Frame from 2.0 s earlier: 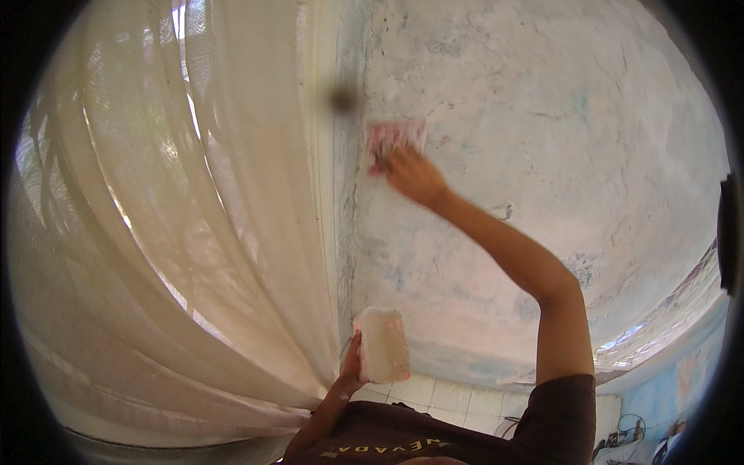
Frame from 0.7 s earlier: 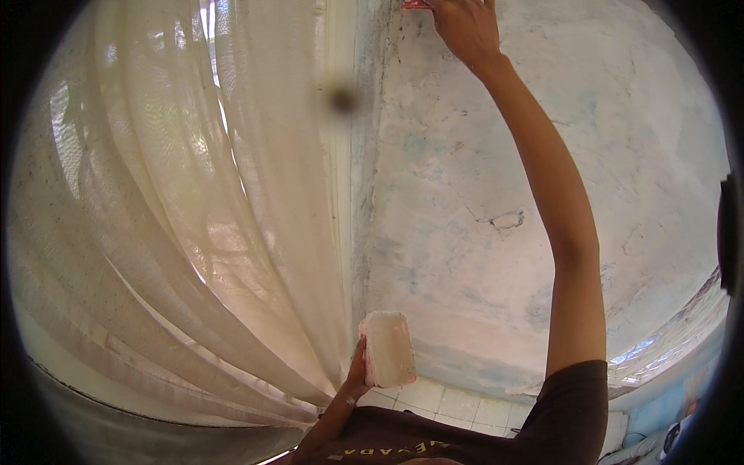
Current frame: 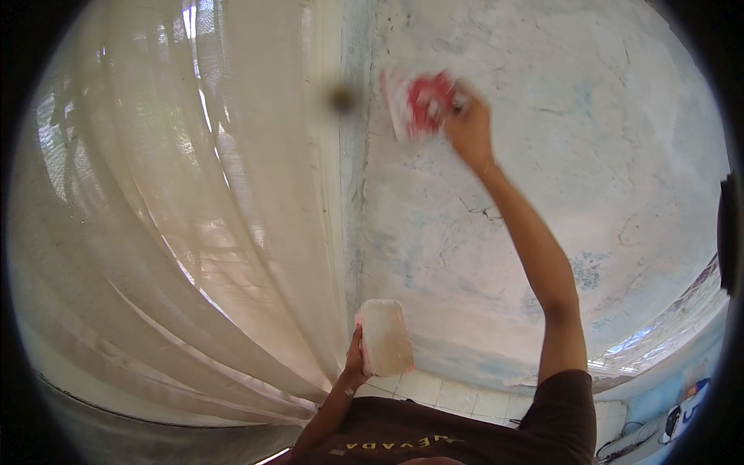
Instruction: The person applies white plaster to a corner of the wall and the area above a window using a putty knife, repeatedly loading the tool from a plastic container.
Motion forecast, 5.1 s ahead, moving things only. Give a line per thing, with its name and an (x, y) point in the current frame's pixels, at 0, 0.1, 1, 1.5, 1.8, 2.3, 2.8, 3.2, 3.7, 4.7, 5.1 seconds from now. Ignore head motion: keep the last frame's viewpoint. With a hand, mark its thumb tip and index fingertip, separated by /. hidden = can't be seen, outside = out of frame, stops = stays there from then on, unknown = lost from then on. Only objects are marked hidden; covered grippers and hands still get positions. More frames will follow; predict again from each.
red plastic putty knife: (421, 103) (428, 50) (424, 35) (405, 81) (421, 45) (413, 41) (439, 225) (443, 40) outside outside (419, 2)
white rectangular plastic plaster container: (385, 337) (388, 338) (395, 340) (390, 339) (387, 338) (383, 340) (406, 346) (402, 354) (395, 349) (382, 341) (393, 335)
right hand: (426, 111)/(425, 102) (439, 53)/(445, 47) (402, 68)/(404, 44) (435, 106)/(402, 89) (429, 80)/(409, 60) (441, 64)/(405, 51) (448, 239)/(435, 225) (446, 43)/(446, 39) outside/(397, 1) outside (435, 19)/(410, 11)

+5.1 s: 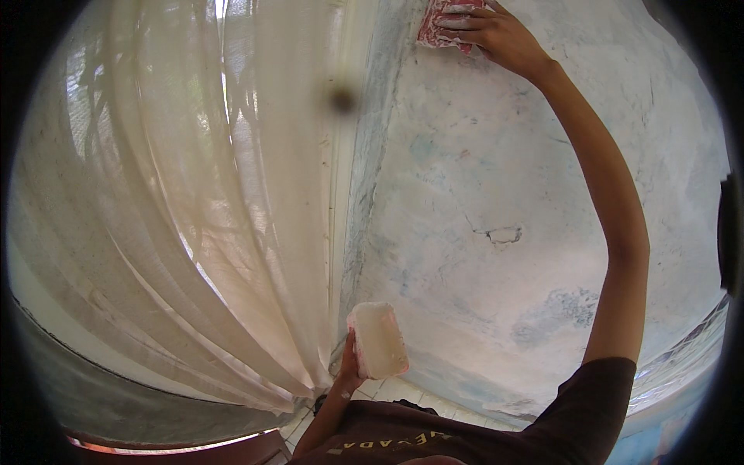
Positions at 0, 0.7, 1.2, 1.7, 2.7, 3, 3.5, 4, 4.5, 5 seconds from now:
red plastic putty knife: (448, 23) (487, 59) (437, 46) (526, 103) (538, 130) (483, 117) (464, 123) (452, 258) (382, 141) (363, 182)
white rectangular plastic plaster container: (378, 341) (390, 337) (383, 337) (392, 338) (396, 345) (389, 344) (379, 346) (376, 351) (355, 355) (349, 354)
left hand: (351, 331)/(373, 324) (364, 328)/(388, 323) (355, 330)/(377, 323) (365, 327)/(391, 320) (370, 334)/(392, 327) (362, 333)/(385, 328) (353, 341)/(373, 334) (353, 345)/(370, 339) (326, 345)/(351, 340) (325, 341)/(345, 339)
right hand: (460, 41)/(438, 31) (509, 81)/(484, 67) (460, 61)/(435, 57) (548, 130)/(525, 116) (550, 161)/(531, 145) (504, 145)/(480, 127) (474, 153)/(461, 134) (461, 266)/(460, 253) (369, 163)/(375, 156) (360, 199)/(363, 193)

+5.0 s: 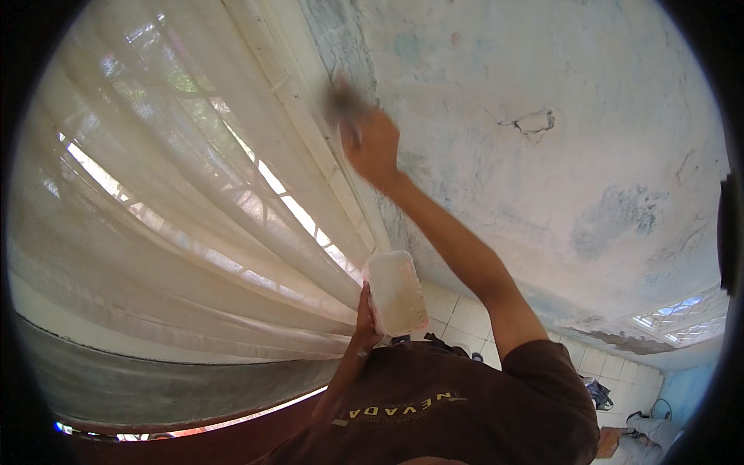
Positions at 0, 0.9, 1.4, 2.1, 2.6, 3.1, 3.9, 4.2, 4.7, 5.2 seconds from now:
red plastic putty knife: (346, 105) (512, 308) (511, 324) (530, 318) (567, 320) (549, 328) (521, 294) (450, 204) (354, 117) (367, 44)
white rectangular plastic plaster container: (395, 293) (491, 308) (501, 317) (513, 326) (521, 328) (516, 328) (463, 326) (428, 324) (391, 318) (397, 306)
left hand: (366, 284)/(390, 277) (469, 306)/(494, 295) (481, 315)/(502, 307) (494, 320)/(513, 307) (501, 319)/(521, 310) (496, 320)/(518, 309) (434, 327)/(455, 311) (397, 325)/(422, 307) (359, 314)/(385, 301) (366, 295)/(397, 285)
right hand: (350, 123)/(351, 117) (516, 310)/(516, 306) (517, 320)/(516, 316) (532, 320)/(532, 318) (572, 325)/(571, 322) (553, 336)/(551, 329) (530, 298)/(526, 292) (456, 212)/(451, 196) (357, 143)/(357, 133) (380, 77)/(375, 65)

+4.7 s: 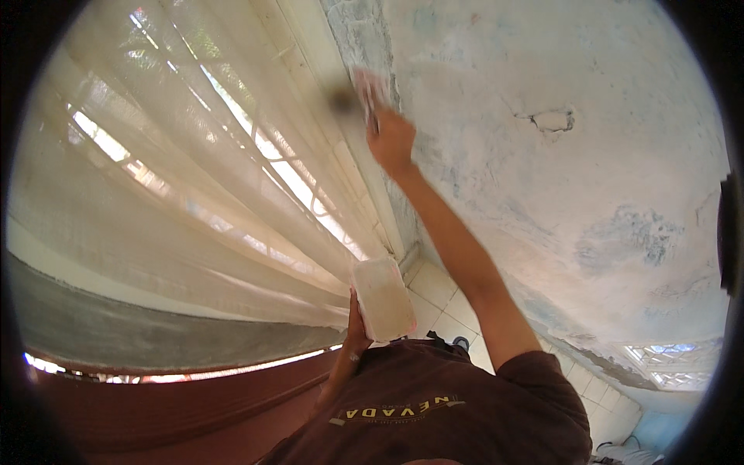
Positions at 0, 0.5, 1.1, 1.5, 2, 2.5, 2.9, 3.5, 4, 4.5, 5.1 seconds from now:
red plastic putty knife: (371, 94) (388, 23) (407, 130) (356, 75) (364, 35) (411, 201) (386, 111) (419, 240) (402, 129) (395, 197) (399, 160)
white rectangular plastic plaster container: (384, 299) (390, 287) (410, 273) (417, 275) (408, 276) (403, 278) (395, 278) (375, 320) (373, 323) (372, 326) (381, 315)
left hand: (352, 289)/(380, 280) (361, 271)/(394, 266) (379, 269)/(405, 257) (386, 274)/(411, 257) (378, 275)/(402, 260) (373, 273)/(396, 264) (365, 271)/(392, 263) (349, 302)/(370, 303) unknown
right hand: (370, 120)/(371, 109) (399, 56)/(395, 45) (405, 137)/(402, 116) (358, 103)/(357, 84) (373, 69)/(371, 52) (411, 205)/(410, 196) (400, 125)/(398, 115) (424, 239)/(428, 236) (406, 135)/(411, 140) (395, 216)/(392, 206) (393, 160)/(398, 162)

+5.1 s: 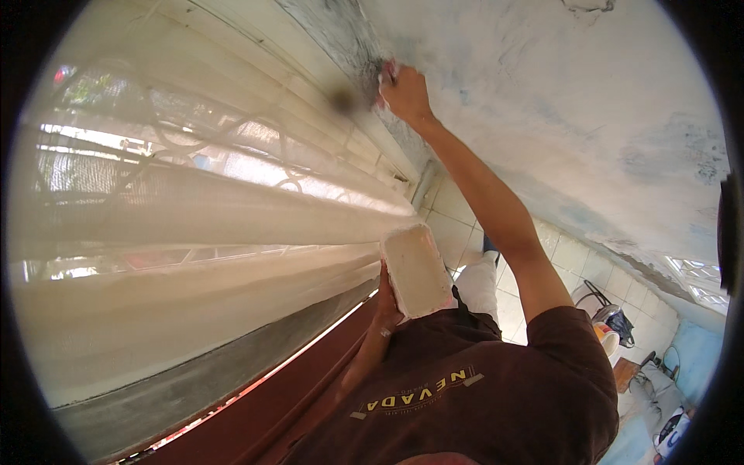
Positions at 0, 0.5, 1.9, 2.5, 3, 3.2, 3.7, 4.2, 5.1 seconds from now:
red plastic putty knife: (385, 81) (420, 133) (365, 80) outside outside hidden (390, 97) hidden outside
white rectangular plastic plaster container: (416, 271) (412, 257) (411, 226) (412, 211) (409, 213) (415, 214) (409, 209) (421, 206) (417, 217)
left hand: (383, 263)/(410, 255) (377, 254)/(402, 238) (371, 238)/(397, 214) (374, 215)/(403, 192) (375, 215)/(406, 194) (380, 212)/(417, 188) (374, 214)/(401, 194) (385, 210)/(415, 190) (379, 224)/(405, 201)
right hand: (378, 85)/(384, 84) (421, 121)/(422, 122) (349, 82)/(362, 92) (275, 4)/outside outside unknown

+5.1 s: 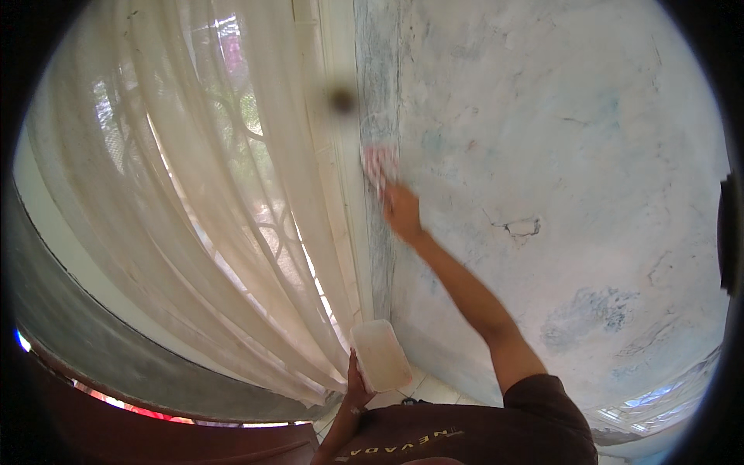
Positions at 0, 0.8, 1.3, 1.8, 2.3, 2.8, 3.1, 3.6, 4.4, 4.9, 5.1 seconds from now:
red plastic putty knife: (380, 167) (376, 183) (405, 357) (387, 291) (386, 321) (391, 323) (386, 309) (386, 323) (388, 312) (397, 289) (399, 305)
white rectangular plastic plaster container: (381, 356) (370, 358) (358, 390) (345, 416) (341, 421) (345, 418) (341, 421) (338, 422) (351, 410) stops
left hand: (352, 350)/(376, 343) (344, 351)/(368, 344) (332, 381)/(352, 379) (332, 403)/(352, 407) (322, 410)/(341, 415) (329, 406)/(348, 412) (327, 409)/(345, 415) (324, 410)/(343, 417) (339, 392)/(360, 400) stops
right hand: (386, 198)/(379, 186) (376, 211)/(377, 204) (409, 356)/(409, 351) (389, 302)/(388, 294) (385, 322)/(388, 321) (400, 327)/(402, 321) (390, 315)/(390, 308) (388, 323)/(389, 322) (393, 311)/(394, 311) (395, 296)/(398, 283) (401, 304)/(403, 299)

